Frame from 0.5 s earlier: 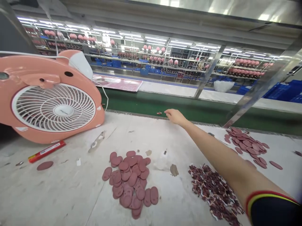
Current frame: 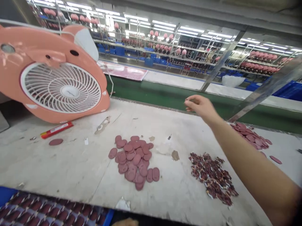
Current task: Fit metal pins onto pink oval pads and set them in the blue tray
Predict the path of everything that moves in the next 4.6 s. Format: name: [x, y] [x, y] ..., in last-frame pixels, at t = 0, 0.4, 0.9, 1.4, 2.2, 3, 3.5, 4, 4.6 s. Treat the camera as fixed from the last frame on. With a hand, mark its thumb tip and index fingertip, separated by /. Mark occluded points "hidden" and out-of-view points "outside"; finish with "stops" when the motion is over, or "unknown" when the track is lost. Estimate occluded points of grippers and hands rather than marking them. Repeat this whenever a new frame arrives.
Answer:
small red and silver pin piece: [189, 109] outside outside outside outside outside outside outside outside
right hand: [185, 102]/[185, 100] outside outside outside outside outside outside unknown

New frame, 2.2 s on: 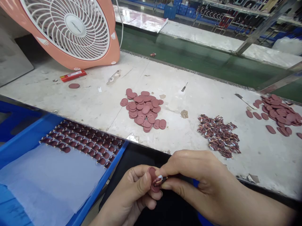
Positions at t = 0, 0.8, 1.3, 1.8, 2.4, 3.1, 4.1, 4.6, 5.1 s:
pink oval pad: [154, 179] [155, 181] [156, 194] [154, 184] [151, 174] [143, 168] [56, 155] [70, 155] [67, 154]
small red and silver pin piece: [160, 180] [161, 188] [163, 211] [159, 194] [156, 178] [146, 168] [49, 159] [63, 156] [61, 152]
left hand: [155, 171]/[158, 180] [155, 173]/[164, 184] [155, 192]/[161, 186] unknown
right hand: [165, 183]/[157, 183] [169, 189]/[159, 188] [172, 213]/[160, 207] unknown

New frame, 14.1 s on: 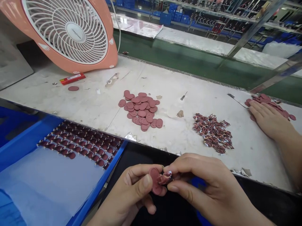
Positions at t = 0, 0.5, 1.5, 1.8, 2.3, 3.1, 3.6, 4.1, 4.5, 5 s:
pink oval pad: [156, 181] [154, 176] [151, 174] [150, 173] [147, 173] [147, 170] [147, 170] [146, 169] [145, 167] [141, 165]
small red and silver pin piece: [165, 178] [160, 174] [156, 174] [154, 174] [151, 175] [151, 173] [150, 173] [149, 170] [148, 168] [143, 163]
left hand: [158, 174]/[166, 173] [153, 168]/[161, 172] [151, 167]/[157, 170] [150, 165]/[156, 168] [148, 166]/[154, 166] [152, 167]/[152, 172] [149, 164]/[153, 167] [148, 163]/[151, 169] [146, 162]/[149, 167] [139, 160]/[144, 158]
right hand: [169, 186]/[163, 179] [166, 179]/[159, 179] [156, 183]/[155, 175] [159, 174]/[156, 180] [159, 176]/[153, 181] [158, 173]/[154, 180] [157, 173]/[153, 181] [156, 171]/[152, 178] [155, 169]/[149, 174] [157, 165]/[150, 154]

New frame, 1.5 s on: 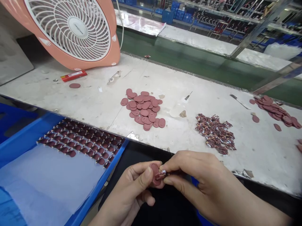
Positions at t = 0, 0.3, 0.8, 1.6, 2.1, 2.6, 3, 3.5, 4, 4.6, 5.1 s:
pink oval pad: [155, 175] [154, 173] [151, 173] [151, 171] [151, 171] [149, 169] [149, 167] [143, 165] [140, 163] [133, 145] [60, 157]
small red and silver pin piece: [161, 175] [159, 175] [155, 175] [155, 173] [154, 173] [153, 170] [152, 168] [145, 162] [142, 160] [121, 154] [53, 161]
left hand: [156, 168]/[161, 170] [154, 165]/[160, 168] [152, 166]/[158, 166] [156, 168]/[156, 172] [153, 165]/[157, 167] [153, 163]/[154, 169] [150, 162]/[153, 168] [142, 160]/[147, 158] [141, 158]/[149, 161] [134, 156]/[129, 161] [65, 158]/[63, 161]
right hand: [161, 184]/[159, 175] [164, 174]/[161, 181] [164, 177]/[158, 181] [163, 174]/[158, 180] [162, 173]/[158, 181] [161, 171]/[156, 178] [160, 170]/[153, 174] [162, 166]/[155, 154] [145, 165]/[139, 159] [139, 163]/[132, 152] [171, 152]/[164, 149]

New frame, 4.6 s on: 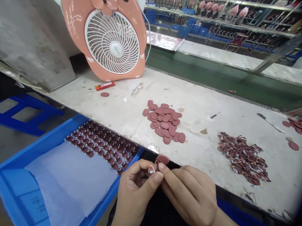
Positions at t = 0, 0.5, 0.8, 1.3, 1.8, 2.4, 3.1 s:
translucent glue bottle with needle tip: [200, 125] [200, 125] [200, 125] [200, 125] [200, 125] [213, 144] [209, 179]
pink oval pad: [162, 161] [87, 157] [93, 161] [94, 158] hidden hidden [110, 156]
small red and silver pin piece: [152, 168] [82, 160] [87, 162] [89, 157] hidden hidden [106, 153]
pink oval pad: [146, 112] [146, 112] [146, 112] [146, 112] [146, 112] [146, 113] [175, 196]
left hand: [163, 172]/[155, 176] [90, 159]/[87, 160] [92, 161]/[90, 161] [94, 160]/[91, 159] [95, 146]/[89, 142] [149, 116]/[148, 116] [175, 190]/[184, 187]
right hand: [165, 179]/[161, 168] [195, 171]/[190, 168] [190, 165]/[187, 160] [190, 166]/[185, 159] [213, 146]/[232, 132] [208, 141]/[203, 139] [208, 188]/[197, 160]

